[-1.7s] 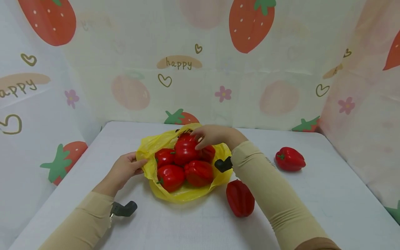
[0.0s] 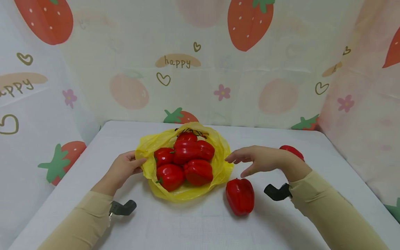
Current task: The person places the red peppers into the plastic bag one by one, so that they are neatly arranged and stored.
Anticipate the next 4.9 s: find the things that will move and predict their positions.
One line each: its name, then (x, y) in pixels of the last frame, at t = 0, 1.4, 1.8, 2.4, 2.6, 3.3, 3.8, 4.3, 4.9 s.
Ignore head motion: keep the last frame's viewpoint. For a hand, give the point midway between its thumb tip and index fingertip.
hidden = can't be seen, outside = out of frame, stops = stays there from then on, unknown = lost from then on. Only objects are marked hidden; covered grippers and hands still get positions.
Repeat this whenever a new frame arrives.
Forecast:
red bell pepper: (240, 196) (243, 197) (243, 198) (243, 197) (244, 191) (226, 163) (201, 145) (178, 137) (163, 137)
left hand: (149, 155) (149, 155) (149, 155) (147, 155) (147, 154) (146, 151) (146, 147) stops
right hand: (229, 166) (243, 186) (244, 188) (242, 189) (242, 183) (225, 160) (202, 142) (180, 136) (167, 134)

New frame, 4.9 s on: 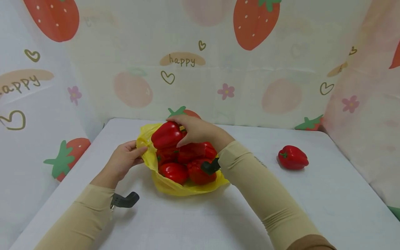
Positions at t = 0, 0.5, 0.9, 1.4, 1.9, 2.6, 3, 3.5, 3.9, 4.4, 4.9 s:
red bell pepper: (168, 135) (165, 141) (165, 143) (165, 142) (169, 144) stops
right hand: (171, 132) (172, 135) (171, 134) (175, 136) (182, 134) (212, 122) (239, 121) (262, 130) (275, 137) (283, 145) (285, 152)

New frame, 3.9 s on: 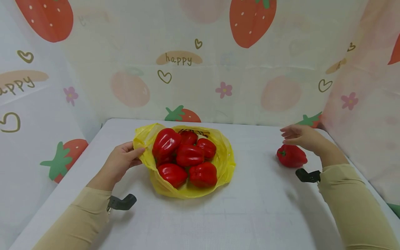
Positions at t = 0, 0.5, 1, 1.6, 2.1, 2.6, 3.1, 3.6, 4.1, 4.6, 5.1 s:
red bell pepper: (291, 156) (291, 156) (292, 158) (291, 158) (290, 159) (281, 147) (261, 136) (236, 130) (211, 132) (200, 134) (195, 135)
right hand: (273, 136) (281, 144) (283, 151) (283, 154) (283, 155) (277, 143) (258, 133) (237, 128) (211, 130) (197, 132) (193, 132)

